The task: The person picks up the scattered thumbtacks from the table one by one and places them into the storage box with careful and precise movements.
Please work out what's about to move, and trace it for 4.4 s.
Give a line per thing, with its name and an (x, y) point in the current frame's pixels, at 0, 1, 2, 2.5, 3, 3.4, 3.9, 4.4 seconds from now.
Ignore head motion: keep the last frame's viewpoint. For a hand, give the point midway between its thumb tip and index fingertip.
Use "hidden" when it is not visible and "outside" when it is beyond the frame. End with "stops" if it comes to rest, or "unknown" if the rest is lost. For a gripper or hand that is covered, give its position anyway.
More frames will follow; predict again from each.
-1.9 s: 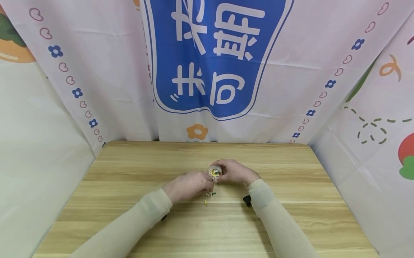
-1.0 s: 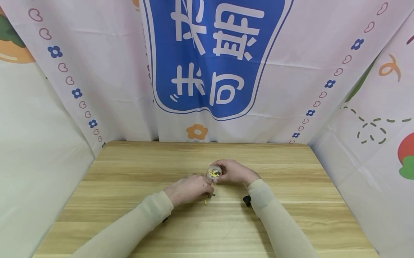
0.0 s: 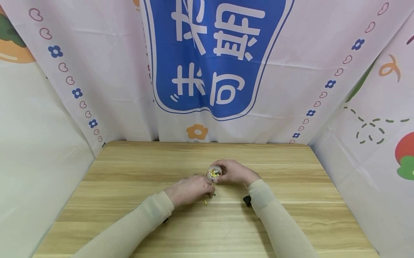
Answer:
left hand: (204, 196) (205, 176) (205, 171) (205, 182) (203, 198) (202, 203) (202, 206) (204, 201)

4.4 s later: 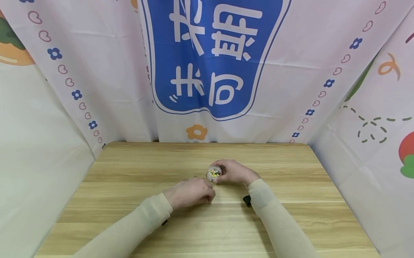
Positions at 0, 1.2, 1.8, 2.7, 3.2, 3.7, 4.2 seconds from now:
left hand: (203, 201) (205, 177) (206, 174) (208, 195) stops

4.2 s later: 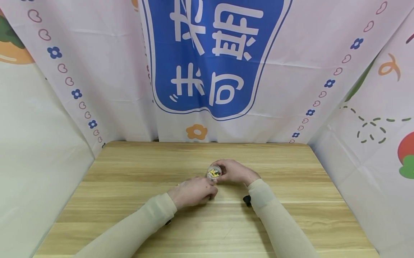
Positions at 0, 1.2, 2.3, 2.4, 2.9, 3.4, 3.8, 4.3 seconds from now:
green thumbtack: (197, 194) (197, 194) (197, 194) (197, 194) (197, 194) (198, 193) (201, 188) (205, 181)
left hand: (205, 197) (206, 174) (200, 181) (199, 184) (192, 190) (192, 194) (195, 192) (200, 184)

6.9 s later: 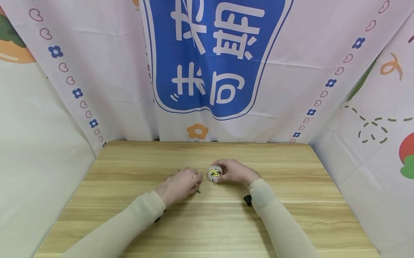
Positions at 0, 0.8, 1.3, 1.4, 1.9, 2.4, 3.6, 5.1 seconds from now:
dark green thumbtack: hidden (196, 187) (199, 180) (201, 177) (208, 172) (214, 172) hidden hidden
left hand: (192, 187) (192, 187) (197, 181) (198, 179) (205, 174) (210, 173) (197, 186) (201, 186)

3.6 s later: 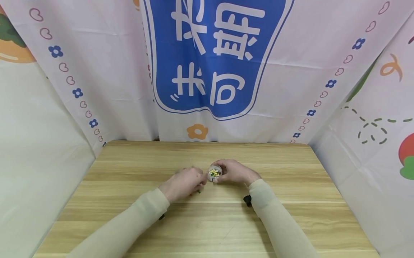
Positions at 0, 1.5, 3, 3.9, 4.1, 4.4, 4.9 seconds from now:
green thumbtack: (199, 191) (205, 186) (211, 174) hidden hidden hidden hidden
left hand: (197, 186) (201, 186) (206, 173) (191, 184) (190, 185) (188, 185) (192, 182)

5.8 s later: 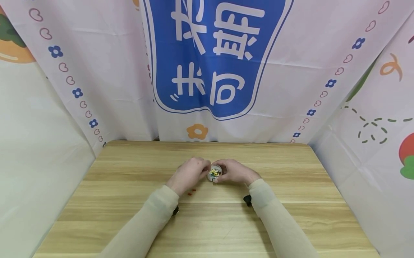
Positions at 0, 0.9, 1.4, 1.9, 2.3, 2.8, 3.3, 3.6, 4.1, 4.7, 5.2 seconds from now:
red thumbtack: (194, 190) (194, 190) hidden hidden hidden (195, 188) (202, 178) (206, 173) (210, 171) (213, 171) hidden

